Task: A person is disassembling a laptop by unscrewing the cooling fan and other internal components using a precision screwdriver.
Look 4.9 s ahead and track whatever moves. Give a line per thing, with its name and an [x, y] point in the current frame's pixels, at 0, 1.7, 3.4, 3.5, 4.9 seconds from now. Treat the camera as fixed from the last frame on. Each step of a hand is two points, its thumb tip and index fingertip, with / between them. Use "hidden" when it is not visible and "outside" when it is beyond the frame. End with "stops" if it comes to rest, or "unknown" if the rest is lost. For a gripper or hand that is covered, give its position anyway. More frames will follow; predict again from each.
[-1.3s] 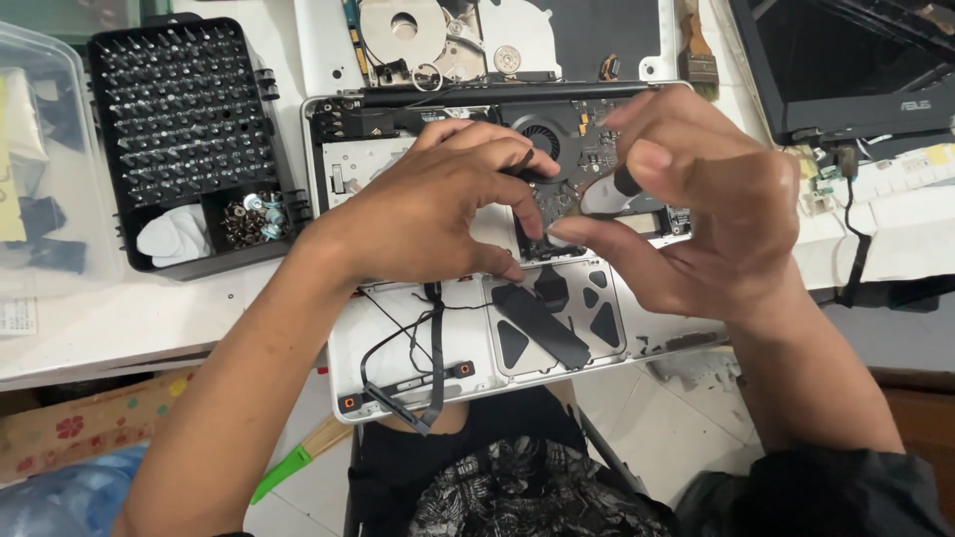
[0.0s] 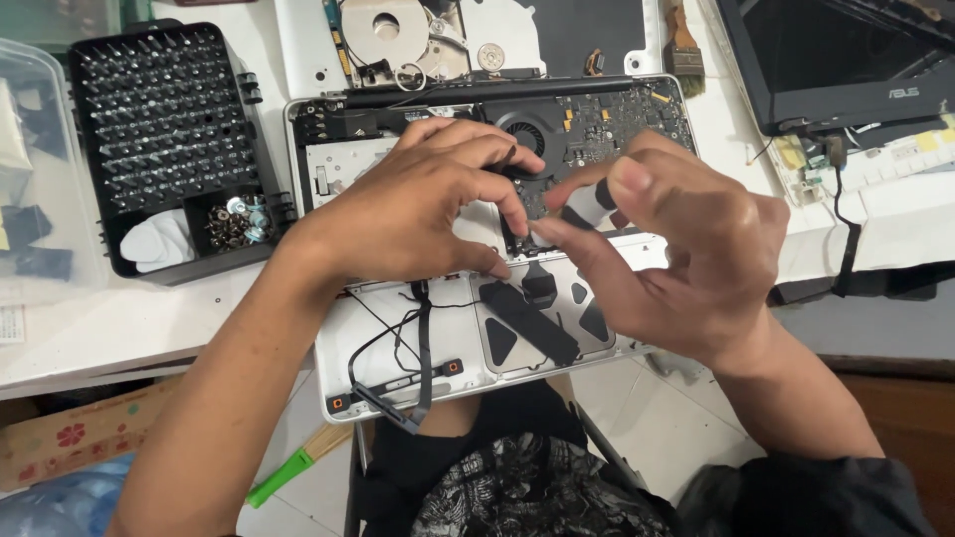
black and white precision screwdriver: [592, 203] [623, 57] [821, 236] [869, 272] [792, 278]
left hand: [507, 283]/[519, 250] [530, 219]/[540, 184] [527, 312]/[553, 233] [526, 310]/[527, 248] [460, 354]/[444, 311]
right hand: [542, 215]/[628, 172] [764, 98]/[742, 93] [877, 284]/[905, 248] outside/[949, 257] [834, 277]/[900, 274]

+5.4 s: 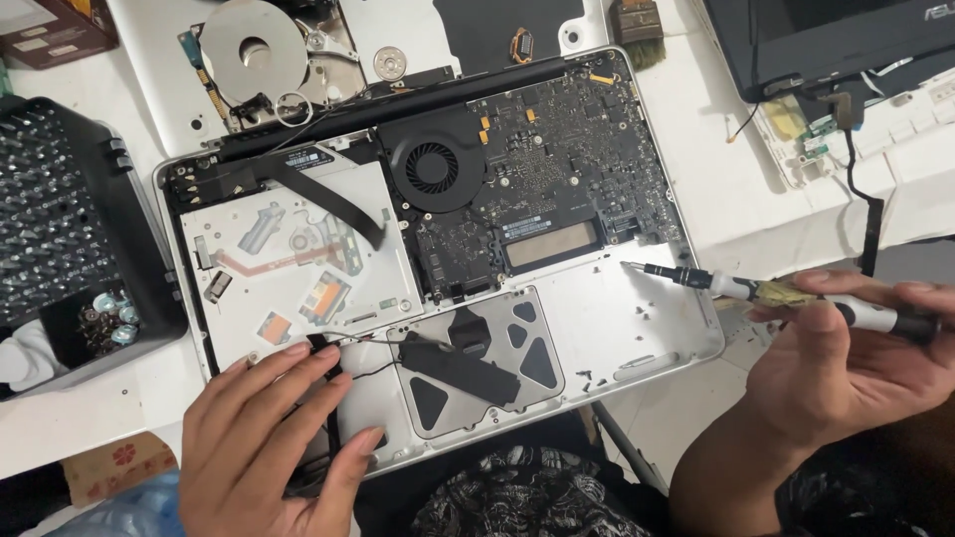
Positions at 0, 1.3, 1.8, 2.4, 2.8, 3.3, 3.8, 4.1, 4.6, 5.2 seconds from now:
black and white precision screwdriver: [776, 294] [773, 297] [773, 301] [783, 320] [787, 359] [736, 369] [772, 365] [773, 376] [766, 388] [786, 413]
tiny black screw: hidden hidden hidden hidden hidden hidden [589, 377] [587, 388] [587, 393] [605, 441]
left hand: [372, 419]/[352, 374] [376, 409]/[353, 374] [507, 422]/[514, 413] [630, 313]/[623, 319] [589, 322]/[612, 299] [535, 366]/[564, 363] [592, 403]/[564, 376] [577, 392]/[558, 397] [576, 393]/[554, 404] [597, 435]/[572, 444]
right hand: [827, 297]/[902, 289] [836, 296]/[893, 301] [842, 299]/[893, 303] [849, 318]/[891, 313] [842, 368]/[911, 354] [787, 376]/[836, 357] [838, 373]/[899, 354] [846, 389]/[906, 366] [827, 397]/[896, 376] [873, 429]/[912, 378]

